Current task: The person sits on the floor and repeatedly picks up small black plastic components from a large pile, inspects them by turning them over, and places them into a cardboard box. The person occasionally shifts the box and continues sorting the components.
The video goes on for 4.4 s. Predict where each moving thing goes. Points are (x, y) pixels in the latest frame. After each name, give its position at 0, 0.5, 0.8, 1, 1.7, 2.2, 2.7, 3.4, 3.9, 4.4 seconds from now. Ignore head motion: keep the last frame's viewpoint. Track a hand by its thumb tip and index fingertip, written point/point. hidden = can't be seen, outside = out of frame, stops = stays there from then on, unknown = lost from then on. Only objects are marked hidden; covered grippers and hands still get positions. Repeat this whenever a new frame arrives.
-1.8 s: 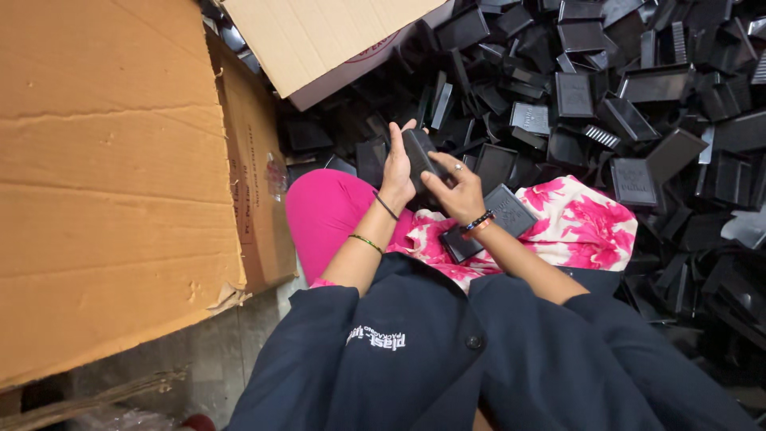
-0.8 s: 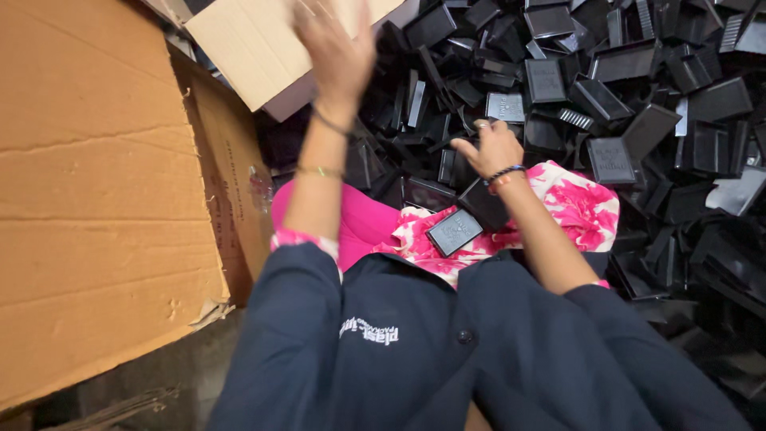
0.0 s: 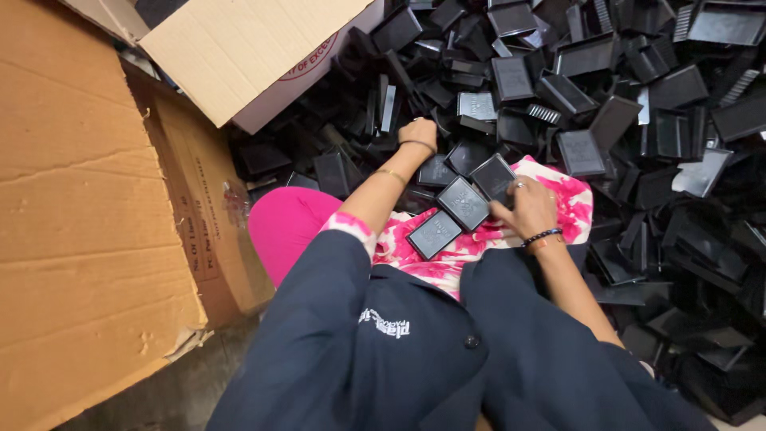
black plastic case half: (493, 178) (459, 164) (463, 159) (414, 161) (386, 146) hidden hidden hidden hidden hidden
black plastic case half: hidden (341, 146) (359, 153) (380, 163) (377, 142) hidden hidden hidden hidden hidden
black plastic case half: hidden hidden hidden (331, 172) (331, 172) (331, 172) (331, 172) (355, 166) (372, 162) (382, 166)
black plastic case half: hidden hidden hidden hidden hidden hidden hidden (486, 156) (442, 162) (403, 164)
left hand: (434, 136)/(433, 127) (302, 141)/(322, 118) (306, 124)/(348, 110) (337, 134)/(377, 127) (383, 141)/(371, 127) outside (337, 171)/(319, 167) (367, 168)/(349, 149) (363, 145)/(365, 143) (370, 146)/(373, 130)
right hand: (493, 206)/(513, 197) (460, 188)/(474, 152) (460, 180)/(485, 143) (417, 179)/(426, 147) (386, 176)/(396, 136) (466, 122)/(471, 94) (489, 161)/(492, 144) (482, 179)/(498, 155) (434, 178)/(443, 155) (396, 188)/(406, 161)

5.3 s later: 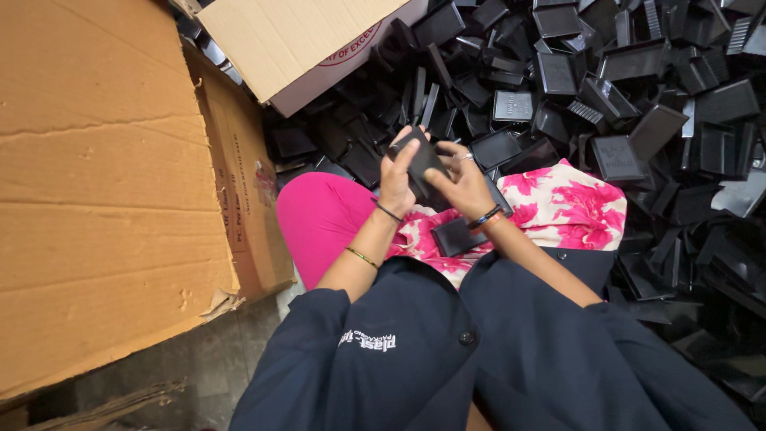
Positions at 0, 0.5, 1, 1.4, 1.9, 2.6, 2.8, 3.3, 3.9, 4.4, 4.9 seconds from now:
black plastic case half: (457, 237) (457, 237) (457, 237) (457, 237) (457, 237) (457, 237) (457, 237) (457, 237) (457, 237) (469, 231) (417, 168)
black plastic case half: (496, 199) (488, 200) (482, 201) (478, 191) (452, 160) (424, 169) (437, 165) hidden hidden hidden hidden
black plastic case half: (418, 162) (421, 140) hidden hidden hidden hidden hidden hidden hidden hidden hidden
black plastic case half: (425, 164) (428, 143) hidden hidden hidden hidden hidden hidden hidden hidden hidden
black plastic case half: (432, 191) (432, 191) (432, 191) (439, 192) (409, 163) (413, 166) (427, 167) hidden hidden hidden hidden
black plastic case half: (494, 148) (494, 148) (494, 148) (494, 148) (494, 148) (494, 148) (494, 148) (494, 148) (515, 144) (519, 166) (453, 152)
left hand: (415, 142)/(415, 124) (425, 125)/(411, 105) (418, 77)/(421, 67) (433, 208)/(453, 171) (379, 132)/(412, 130) (387, 134)/(414, 138) (403, 138)/(412, 139) outside (380, 154)/(376, 146) (462, 250)/(478, 210) (379, 131)/(411, 124)
right hand: (428, 177)/(433, 152) (443, 165)/(449, 144) (487, 197)/(510, 181) (465, 212)/(492, 182) (447, 179)/(456, 148) (418, 200)/(431, 160) (435, 185)/(446, 175) (503, 163)/(495, 148) (512, 154)/(519, 145) (502, 183)/(529, 154) (452, 171)/(464, 145)

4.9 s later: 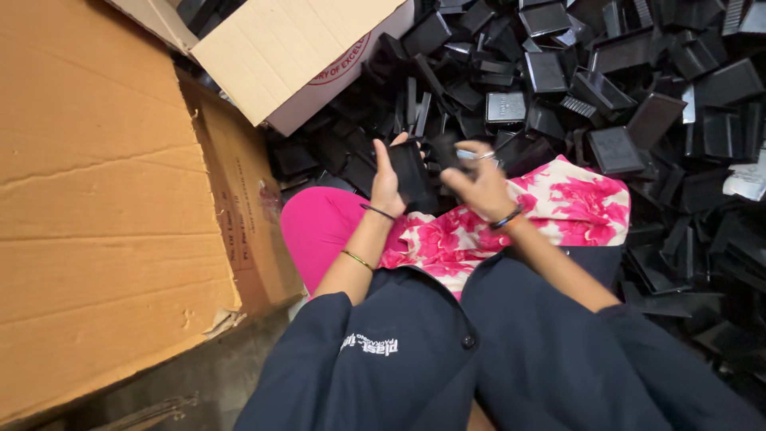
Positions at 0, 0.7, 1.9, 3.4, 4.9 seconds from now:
black plastic case half: (446, 156) (434, 171) hidden hidden hidden
black plastic case half: (473, 166) (473, 166) (473, 166) (426, 160) (436, 192)
black plastic case half: (505, 108) (505, 108) (503, 107) (461, 142) (442, 152)
left hand: (376, 141)/(407, 132) (394, 146)/(419, 130) outside (404, 134)/(418, 126) (384, 144)/(431, 139)
right hand: (450, 174)/(461, 147) (428, 188)/(435, 156) (487, 124)/(496, 92) (467, 154)/(481, 132) (436, 177)/(458, 146)

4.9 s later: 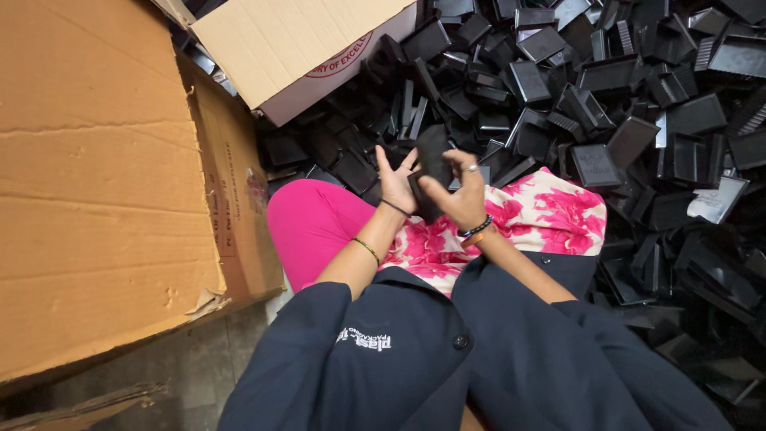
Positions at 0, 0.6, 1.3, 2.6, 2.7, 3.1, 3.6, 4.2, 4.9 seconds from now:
black plastic case half: (424, 195) (470, 216) (421, 179) hidden hidden hidden hidden hidden hidden
black plastic case half: (433, 156) (479, 151) (431, 171) hidden hidden hidden hidden hidden hidden
black plastic case half: hidden (413, 195) (413, 195) (413, 195) (413, 195) (423, 203) (472, 183) (370, 191) (404, 178)
black plastic case half: hidden hidden hidden hidden hidden hidden hidden (504, 85) (414, 176)
left hand: (375, 144)/(422, 144) (486, 231)/(477, 189) (404, 152)/(422, 139) unknown
right hand: (425, 180)/(449, 152) (474, 158)/(489, 149) (430, 182)/(438, 158) (477, 153)/(484, 143) (476, 163)/(481, 155) (455, 195)/(455, 186) (479, 188)/(475, 179) (480, 98)/(501, 57) (405, 186)/(411, 160)

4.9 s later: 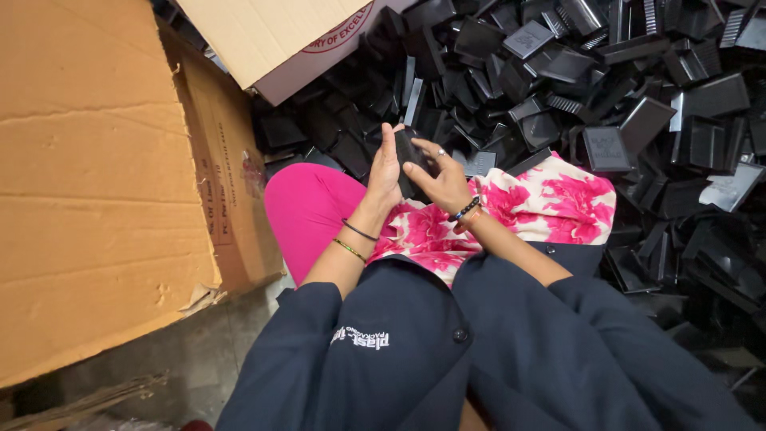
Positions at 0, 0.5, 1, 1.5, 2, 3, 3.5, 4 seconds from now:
black plastic case half: (479, 164) (479, 164) (479, 164) (471, 152) (436, 155) (414, 159) (421, 150) hidden
black plastic case half: hidden hidden hidden (425, 167) (404, 156) (405, 159) (416, 156) hidden
left hand: (381, 129)/(407, 127) (401, 133)/(396, 137) unknown
right hand: (408, 170)/(414, 142) (422, 177)/(428, 166) (475, 166)/(480, 147) (472, 174)/(481, 140) (428, 173)/(447, 145) (409, 186)/(417, 152) (424, 178)/(430, 166) (464, 148)/(480, 131)

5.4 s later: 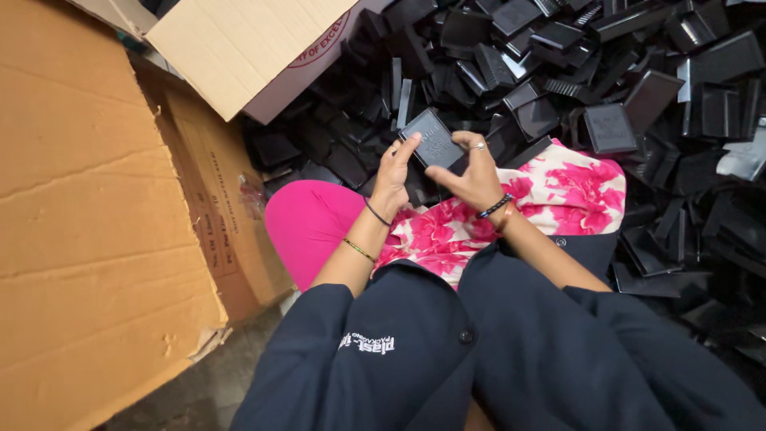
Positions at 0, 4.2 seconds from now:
left hand: (419, 136)/(425, 133) (185, 274)/(94, 270)
right hand: (434, 164)/(456, 135) (494, 57)/(504, 54)

